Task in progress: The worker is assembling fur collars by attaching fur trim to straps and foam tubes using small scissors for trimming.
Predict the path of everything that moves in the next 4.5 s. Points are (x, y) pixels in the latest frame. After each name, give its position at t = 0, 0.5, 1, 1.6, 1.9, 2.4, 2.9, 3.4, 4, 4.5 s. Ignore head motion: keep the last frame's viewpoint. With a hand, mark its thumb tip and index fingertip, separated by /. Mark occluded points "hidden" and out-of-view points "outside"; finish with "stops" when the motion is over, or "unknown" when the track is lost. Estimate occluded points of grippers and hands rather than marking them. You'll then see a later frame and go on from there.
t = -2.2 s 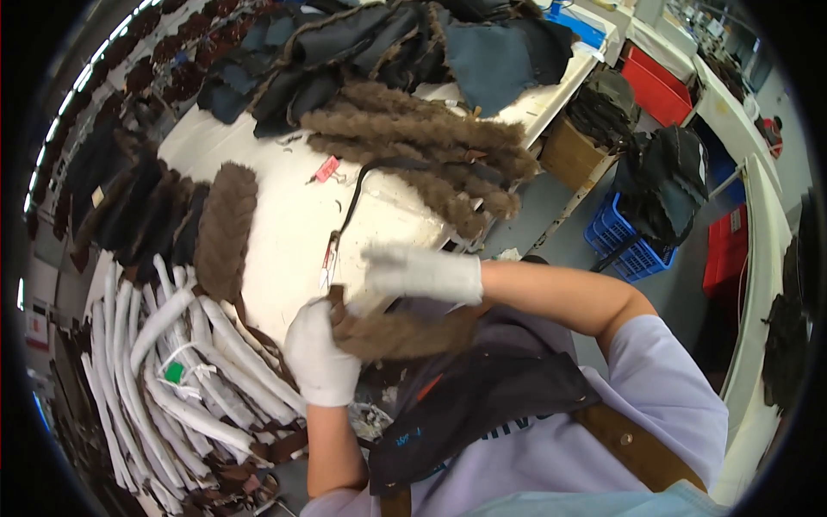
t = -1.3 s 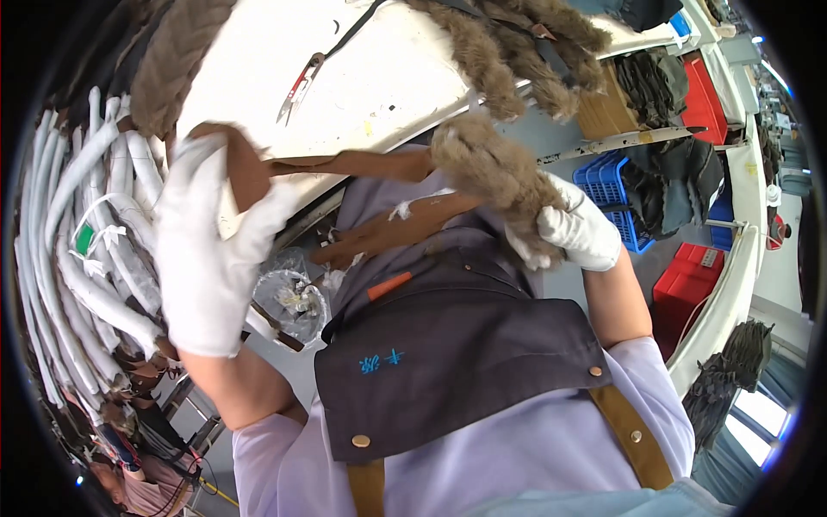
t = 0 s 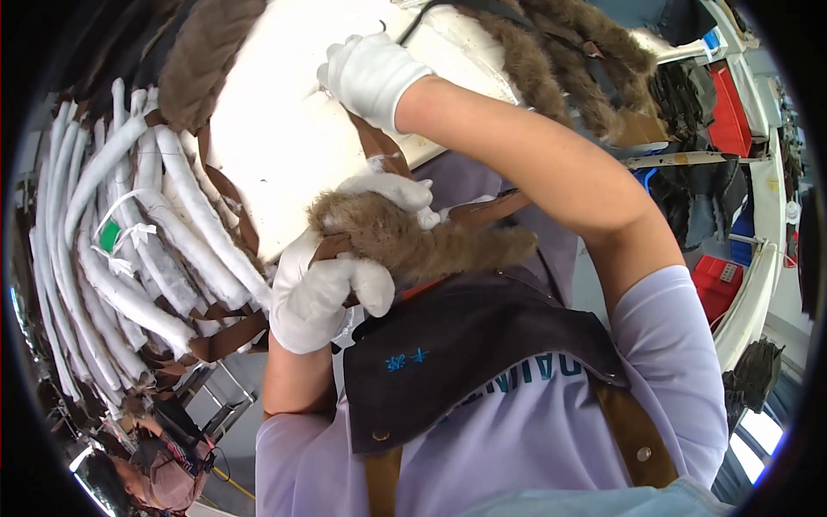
brown fur tube: (413, 243) (364, 215) (386, 199) (377, 211) (384, 215) (440, 204) (447, 176) (442, 176) (425, 215) (411, 184)
brown fabric strap: (377, 145) (339, 134) (388, 126) (396, 130) (402, 129) (357, 124) (311, 116) (309, 128) (403, 239) (398, 240)
small red-handled scissors: (395, 128) (477, 195) (416, 250) (416, 245) (399, 240) (519, 179) (516, 173) (496, 167) (522, 182) (445, 247)
left hand: (322, 255)/(378, 294) (283, 236)/(356, 211) (330, 228)/(392, 189) (389, 244)/(391, 178) (408, 256)/(413, 211) (403, 230)/(425, 216) (431, 209)/(413, 176) (427, 191)/(406, 189) (343, 171)/(411, 147) (347, 196)/(400, 152)
right hand: (357, 81)/(335, 69) (457, 240)/(434, 238) (420, 203)/(451, 312) (423, 210)/(432, 301) (415, 228)/(426, 296) (419, 255)/(477, 218) (434, 203)/(482, 200) (428, 196)/(476, 198) (496, 163)/(499, 216) (463, 207)/(479, 304)

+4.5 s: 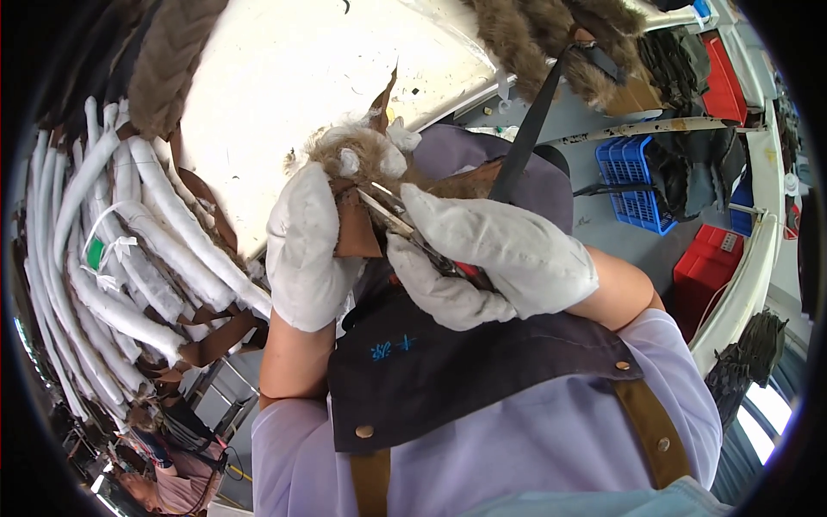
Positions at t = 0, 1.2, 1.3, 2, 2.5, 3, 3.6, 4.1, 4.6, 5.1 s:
brown fur tube: (375, 162) (378, 183) (378, 183) (378, 183) (336, 126) (455, 142) (437, 196) (333, 144) (346, 147) (315, 117)
brown fabric strap: (357, 226) (324, 122) (324, 122) (324, 122) (299, 164) (259, 170) (235, 166) (204, 148) (191, 165) (207, 154)
small red-handled scissors: (411, 230) (366, 30) (366, 30) (366, 30) (366, 30) (366, 30) (366, 30) (406, 190) (386, 203) (331, 151)
left hand: (296, 183)/(359, 128) (276, 8)/outside outside (127, 95)/(137, 101) (263, 154)/(218, 132) (352, 138)/(401, 176) (285, 156)/(338, 208) (248, 167)/(328, 162) (268, 189)/(356, 190) (273, 148)/(339, 111)
right hand: (427, 183)/(456, 292) (273, 19)/(257, 13) outside (202, 49)/(181, 72) (358, 160)/(351, 121) (436, 161)/(446, 133) (377, 38)/(384, 13) (424, 127)/(402, 238) (405, 173)/(406, 263) (345, 145)/(368, 197)

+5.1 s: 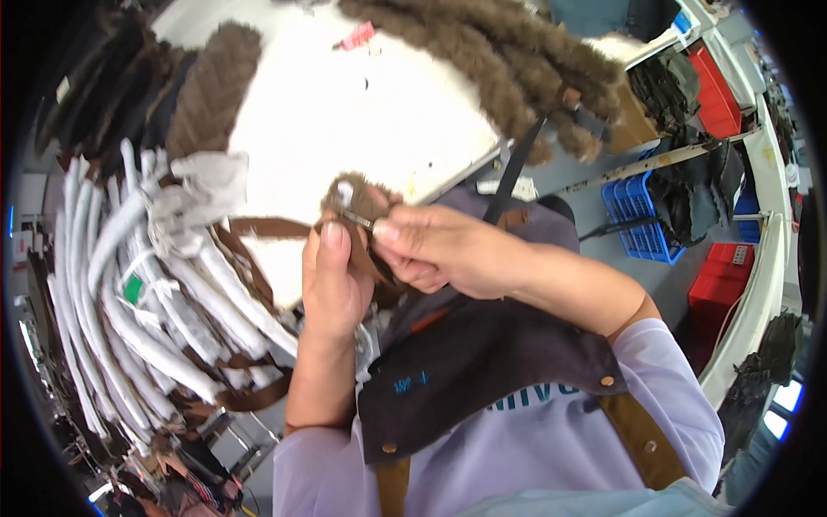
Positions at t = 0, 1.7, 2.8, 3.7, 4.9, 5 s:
brown fabric strap: (278, 227) (441, 265) (443, 269) hidden hidden hidden
small red-handled scissors: (368, 224) (383, 106) stops
white padded tube with fur seam: hidden (312, 304) (272, 337) (524, 231) (651, 275) (700, 267)
left hand: (325, 222)/(373, 191) (451, 253)/(415, 214) (256, 301)/(211, 289) (325, 163)/(357, 142) (520, 139)/(532, 101) (549, 232)/(550, 190)
right hand: (382, 222)/(401, 262) (455, 239)/(440, 217) (498, 245)/(497, 240) (581, 247)/(560, 207) (668, 118)/(626, 138) (734, 138)/(718, 144)

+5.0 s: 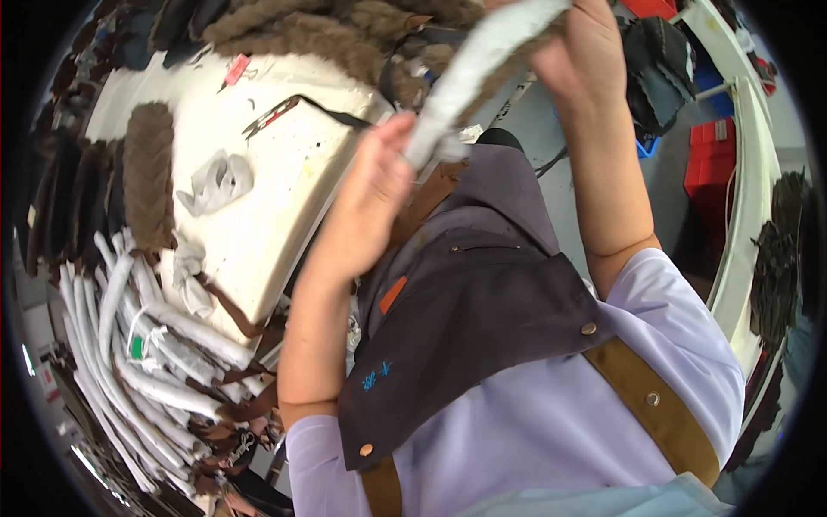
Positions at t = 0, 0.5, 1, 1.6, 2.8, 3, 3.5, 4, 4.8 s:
white padded tube with fur seam: (478, 67) (605, 150) (557, 206) (547, 228) (529, 192) (538, 179) (588, 148) (583, 191) (459, 245)
left hand: (400, 152)/(411, 115) (516, 241)/(496, 243) (535, 274)/(503, 272) (515, 263)/(492, 283) (431, 224)/(441, 222) (444, 237)/(427, 239) (508, 203)/(499, 160) (504, 219)/(503, 237) (297, 215)/(310, 239)
right hand: outside (648, 81)/(641, 88) (579, 137)/(578, 146) (581, 168)/(577, 173) (599, 143)/(593, 150) (624, 122)/(616, 129) (658, 106)/(652, 114) (645, 127)/(637, 137) (549, 273)/(535, 256)

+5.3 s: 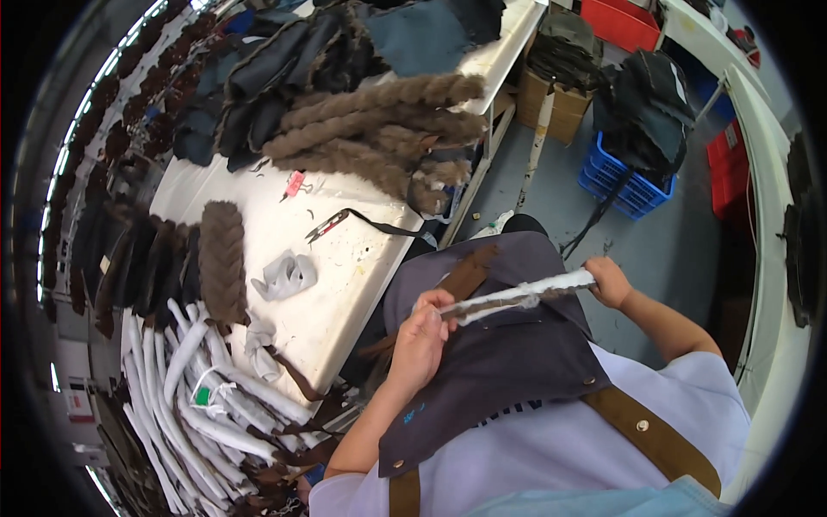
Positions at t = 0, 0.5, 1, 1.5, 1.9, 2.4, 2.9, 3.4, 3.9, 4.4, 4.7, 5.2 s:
small red-handled scissors: (328, 225) (328, 225) (328, 225) (328, 225) (323, 253) (338, 322) (350, 317) (337, 320) (339, 328) (336, 324) (347, 326) hidden
white padded tube with fur seam: (517, 296) (543, 314) (369, 285) (265, 331) (253, 325) (267, 323) (263, 319) (260, 325) (260, 327) (257, 326) (256, 323) (263, 316)
left hand: (437, 310)/(449, 330) (470, 320)/(466, 351) (201, 363)/(213, 337) (263, 326)/(273, 316) (235, 326)/(248, 309) (238, 320)/(252, 305) (256, 314)/(280, 304) (237, 322)/(251, 314) (234, 323)/(249, 316) (242, 324)/(261, 317) (248, 326)/(274, 314) (272, 304)/(299, 306)
right hand: (589, 282)/(584, 270) (600, 291)/(603, 285) (504, 294)/(496, 269) (325, 220)/(315, 207) (328, 266)/(326, 271) (338, 322)/(354, 314) (340, 329)/(352, 317) (347, 325)/(342, 311) (354, 330)/(346, 312) (350, 328)/(349, 315) (343, 336)/(348, 324) (334, 324)/(346, 313)

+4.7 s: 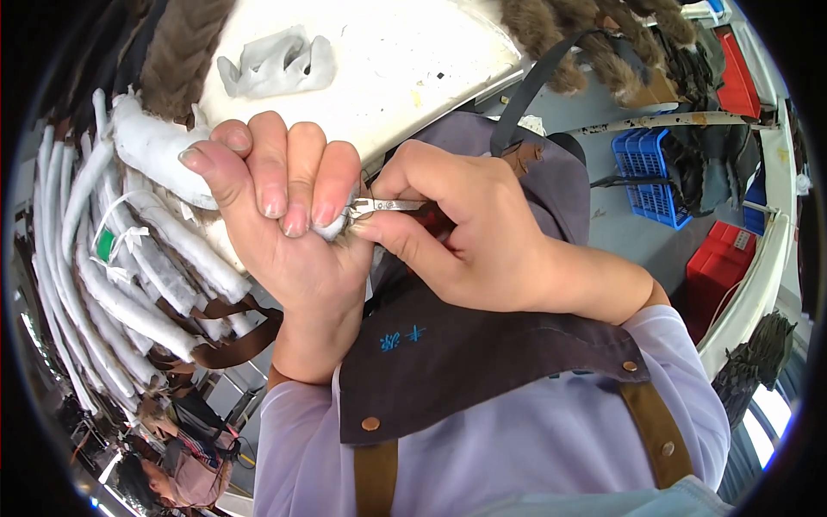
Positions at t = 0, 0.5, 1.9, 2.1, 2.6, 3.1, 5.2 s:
small red-handled scissors: (394, 208) hidden (466, 32) stops
white padded tube with fur seam: (194, 158) (217, 135) (594, 200) (581, 237) (572, 255) (623, 228) (557, 263)
left hand: (175, 161)/(244, 140) (245, 112)/(300, 127) (566, 158)/(573, 217) (577, 246)/(540, 283) (578, 272)/(536, 298) (614, 238)/(586, 236) (174, 113)/(188, 64)
right hand: (377, 222)/(398, 206) (353, 182)/(380, 169) (639, 192)/(634, 194) (624, 204)/(621, 212) (611, 236)/(611, 238) (676, 228)/(666, 239) (546, 287)/(534, 272)

